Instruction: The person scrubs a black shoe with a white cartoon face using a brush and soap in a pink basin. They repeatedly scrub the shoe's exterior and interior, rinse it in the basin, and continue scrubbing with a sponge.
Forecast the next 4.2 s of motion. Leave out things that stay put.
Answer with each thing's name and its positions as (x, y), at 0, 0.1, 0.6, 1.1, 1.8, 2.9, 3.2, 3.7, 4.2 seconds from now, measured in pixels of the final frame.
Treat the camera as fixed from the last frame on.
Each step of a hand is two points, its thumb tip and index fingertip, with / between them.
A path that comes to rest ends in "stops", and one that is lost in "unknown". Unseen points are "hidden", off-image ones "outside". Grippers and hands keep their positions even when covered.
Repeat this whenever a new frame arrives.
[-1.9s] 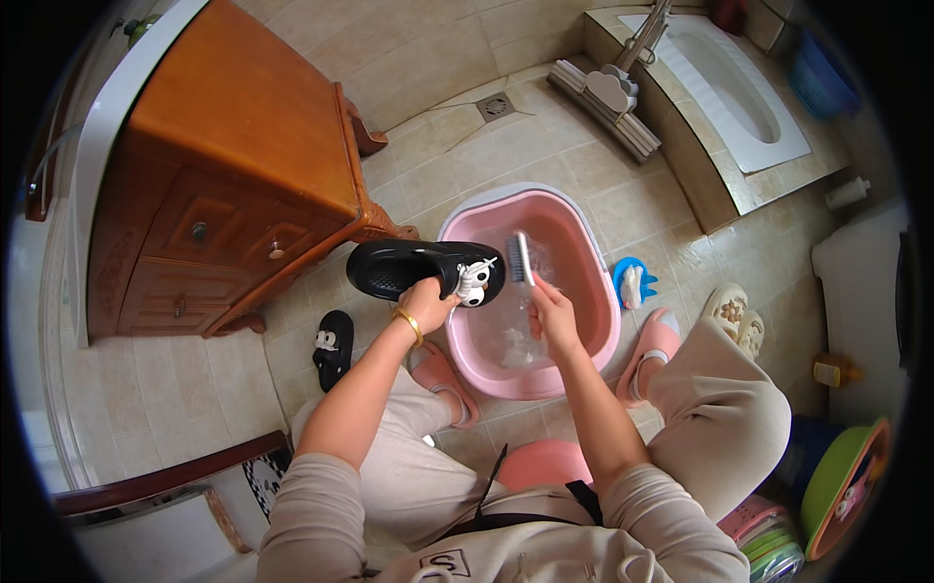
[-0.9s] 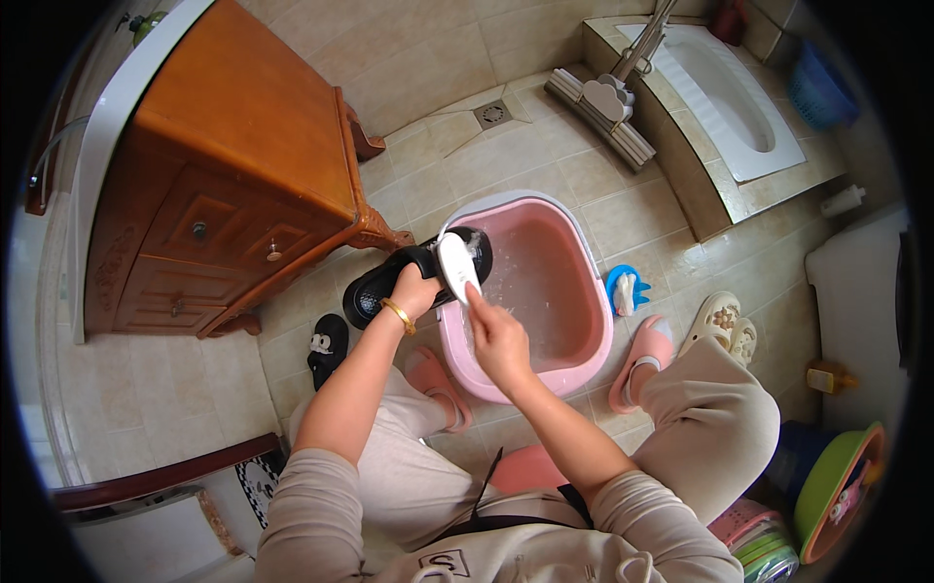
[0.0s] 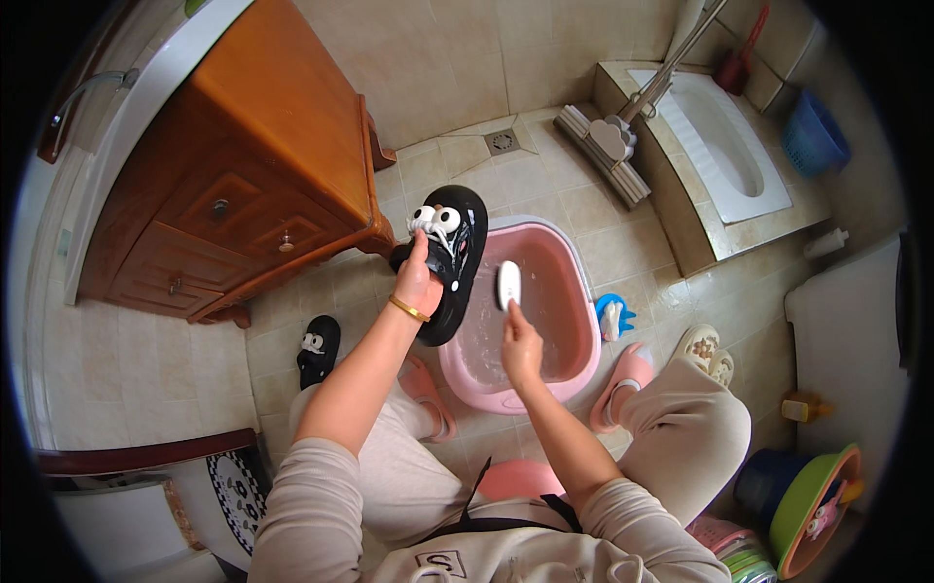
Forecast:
black clog with white cartoon face: (447, 262) (451, 252) (486, 229) (530, 225) (566, 236) (546, 256) (545, 264) (540, 274) (533, 261)
white scrub brush: (509, 287) (530, 282) (543, 232) (568, 264) (606, 316) hidden hidden (614, 339) hidden
left hand: (418, 225)/(441, 212) (410, 218)/(434, 201) (432, 216)/(465, 202) (475, 252)/(516, 229) (469, 245)/(478, 248) (511, 296)/(492, 271) (509, 302)/(498, 265) (513, 291)/(500, 265) (505, 283)/(492, 262)
right hand: (509, 323)/(512, 300) (525, 317)/(531, 292) (533, 288)/(551, 235) (529, 304)/(530, 273) (586, 284)/(576, 283) (561, 318)/(558, 291) (563, 322)/(562, 300) (559, 323)/(562, 314) (558, 318)/(558, 297)

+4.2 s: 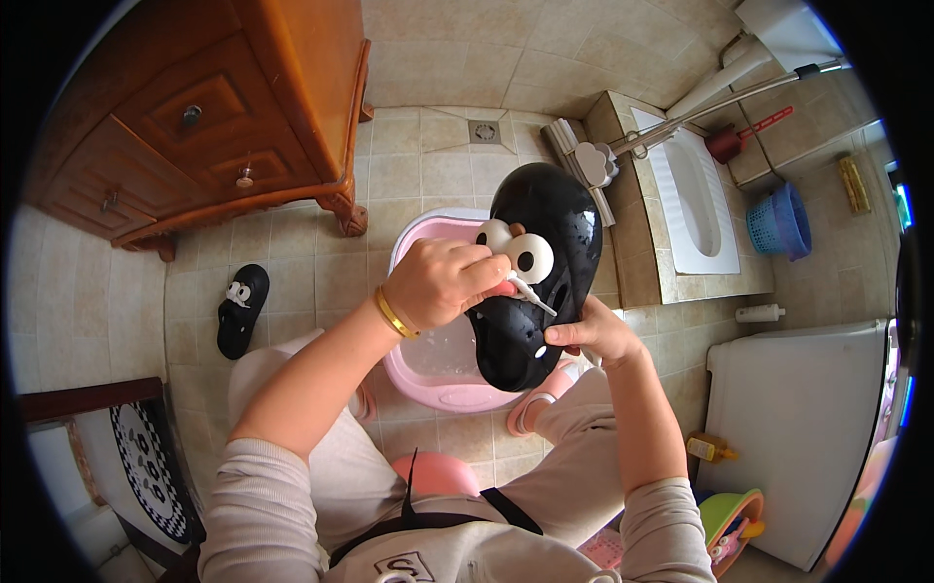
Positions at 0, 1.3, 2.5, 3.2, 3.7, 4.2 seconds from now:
black clog with white cartoon face: (536, 274) (477, 233) (438, 170) (540, 195) (532, 194) (660, 310)
white scrub brush: hidden (541, 226) (542, 206) (585, 231) (589, 220) (679, 336)
left hand: (507, 291)/(501, 266) (495, 276)/(497, 251) (436, 214)/(429, 214) (524, 256)/(499, 215) (509, 276)/(502, 224) (666, 335)/(645, 317)
right hand: (546, 335)/(538, 311) (496, 321)/(517, 242) (489, 248)/(524, 212) (563, 251)/(559, 241) (572, 244)/(562, 231) (659, 349)/(655, 348)

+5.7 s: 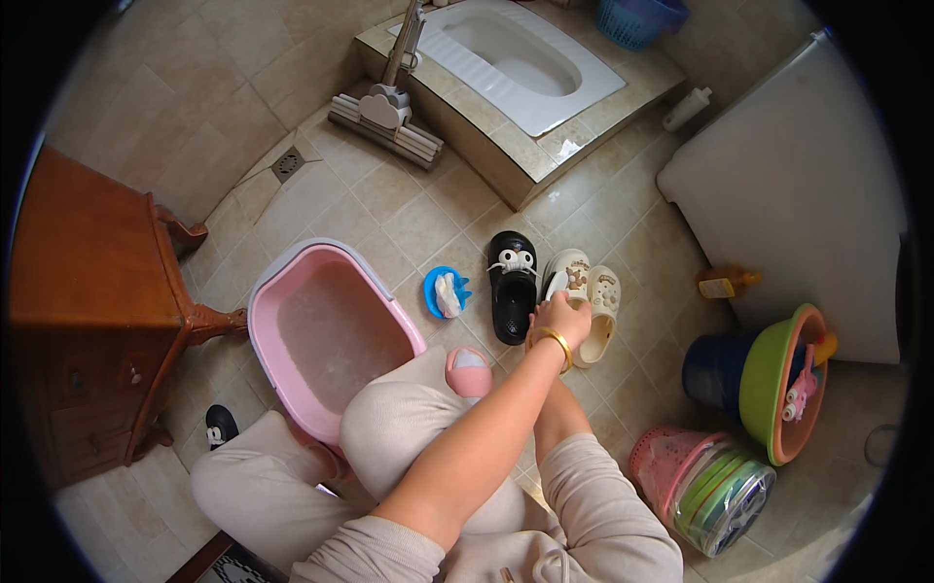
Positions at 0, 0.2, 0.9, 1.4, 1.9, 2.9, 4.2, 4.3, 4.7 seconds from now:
black clog with white cartoon face: (220, 426) (220, 426) (228, 436) (233, 442) (244, 437) (278, 332) (340, 318) (342, 324) (345, 331)
white scrub brush: hidden (557, 270) (251, 274) (250, 342) (253, 349) (272, 251) hidden hidden hidden
left hand: (586, 302)/(564, 294) (567, 276)/(542, 269) (215, 301)/(227, 291) (240, 428)/(245, 439) (233, 438)/(234, 439) (251, 318)/(245, 299) (370, 359)/(353, 324) (369, 357)/(352, 326) (366, 365)/(352, 328)
right hand: (529, 327)/(532, 329) (537, 314)/(538, 313) (297, 325)/(281, 307) (287, 378)/(270, 372) (281, 384)/(271, 379) (294, 296)/(283, 280) (361, 339)/(370, 330) (363, 343)/(373, 337) (367, 348)/(378, 334)

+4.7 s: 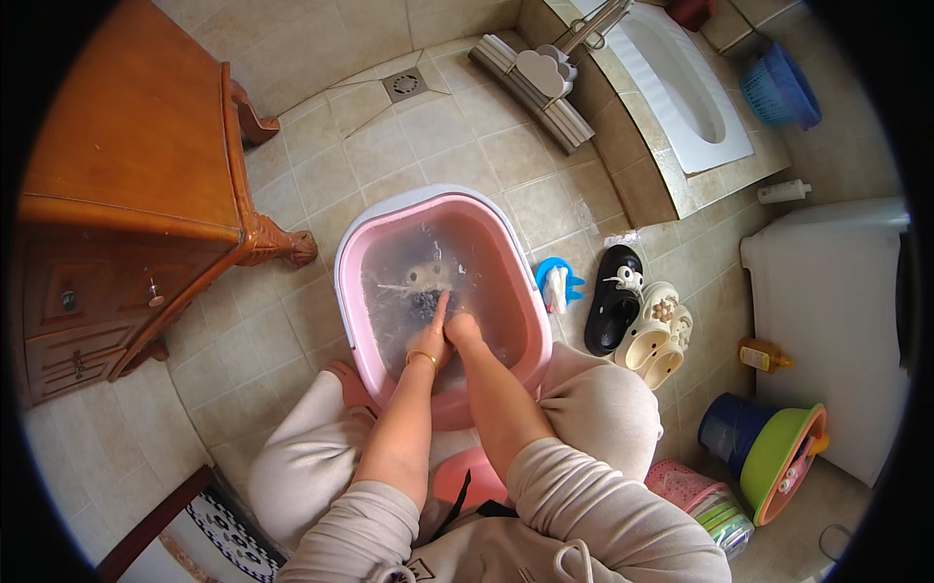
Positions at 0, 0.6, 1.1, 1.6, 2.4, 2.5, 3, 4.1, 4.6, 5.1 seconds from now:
black clog with white cartoon face: (429, 291) (437, 287) (434, 283) (432, 292) (443, 288) (440, 289) (429, 306) (448, 304) (450, 305) (443, 306)
white scrub brush: hidden hidden (449, 278) (476, 289) (462, 292) (460, 292) (451, 294) (447, 259) (457, 248) (459, 279)
left hand: (445, 336)/(442, 292) (436, 304)/(412, 279) (415, 288)/(408, 286) (436, 301)/(392, 287) (452, 309)/(405, 292) (446, 311)/(407, 313) (431, 310)/(412, 311) (446, 310)/(433, 306) (437, 311)/(424, 309) (429, 311)/(431, 314)
right hand: (446, 316)/(458, 302) (429, 315)/(470, 271) (432, 319)/(435, 290) (445, 320)/(460, 291) (452, 317)/(465, 289) (452, 317)/(469, 285) (466, 330)/(460, 306) (461, 293)/(451, 268) (458, 279)/(456, 260) (468, 308)/(464, 283)

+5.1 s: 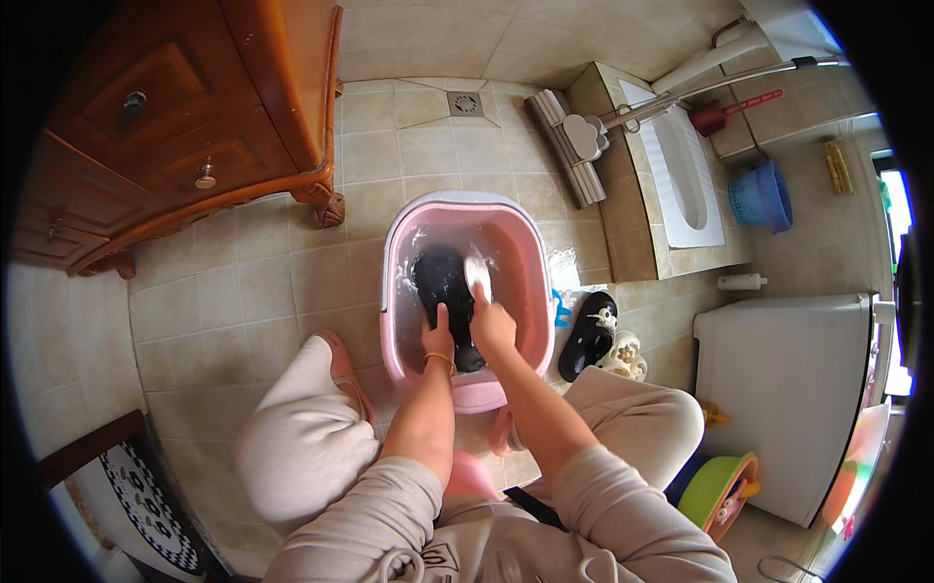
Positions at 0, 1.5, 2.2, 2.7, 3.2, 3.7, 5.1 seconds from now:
black clog with white cartoon face: (450, 303) (452, 279) (440, 269) (437, 278) (440, 321) (420, 345) (418, 319)
white scrub brush: (477, 280) (517, 317) (478, 320) (493, 292) (519, 275) (476, 294) (454, 286)
left hand: (441, 302)/(432, 310) (459, 285)/(425, 296) (473, 305)/(414, 284) (431, 249)/(365, 224) (413, 348)/(382, 312) (436, 353)/(424, 341) (416, 332)/(404, 314)
right hand: (480, 308)/(480, 285) (508, 337)/(525, 324) (464, 313)/(455, 324) (473, 308)/(471, 306) (495, 298)/(494, 294) (460, 305)/(459, 313) (458, 322)/(456, 298)

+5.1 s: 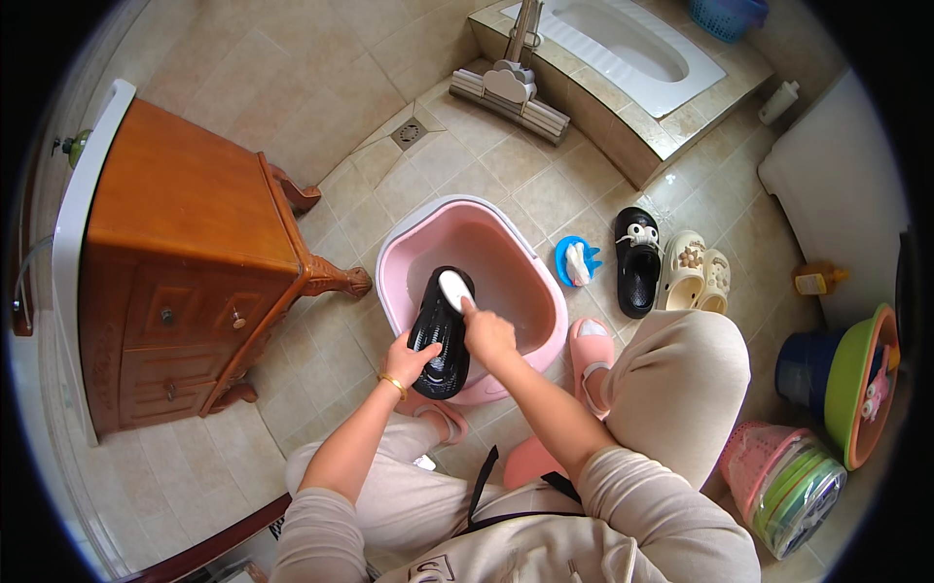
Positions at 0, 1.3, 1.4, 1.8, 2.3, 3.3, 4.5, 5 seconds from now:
black clog with white cartoon face: (441, 332) (443, 325) (446, 315) (452, 330) (457, 324) (449, 317) (480, 301) (483, 316)
white scrub brush: (455, 291) (445, 313) (436, 316) (477, 278) (490, 267) (445, 302) (506, 270) (516, 295)
left hand: (440, 345)/(431, 334) (444, 334)/(423, 336) (443, 336)/(422, 336) (451, 343)/(435, 331) (451, 342)/(439, 327) (447, 336)/(428, 327) (464, 301)/(453, 311) (462, 306)/(456, 324)
right hand: (472, 320)/(466, 300) (456, 343)/(457, 320) (447, 346)/(447, 320) (484, 310)/(482, 287) (495, 298)/(496, 278) (457, 338)/(453, 306) (499, 285)/(506, 306) (500, 292)/(516, 310)

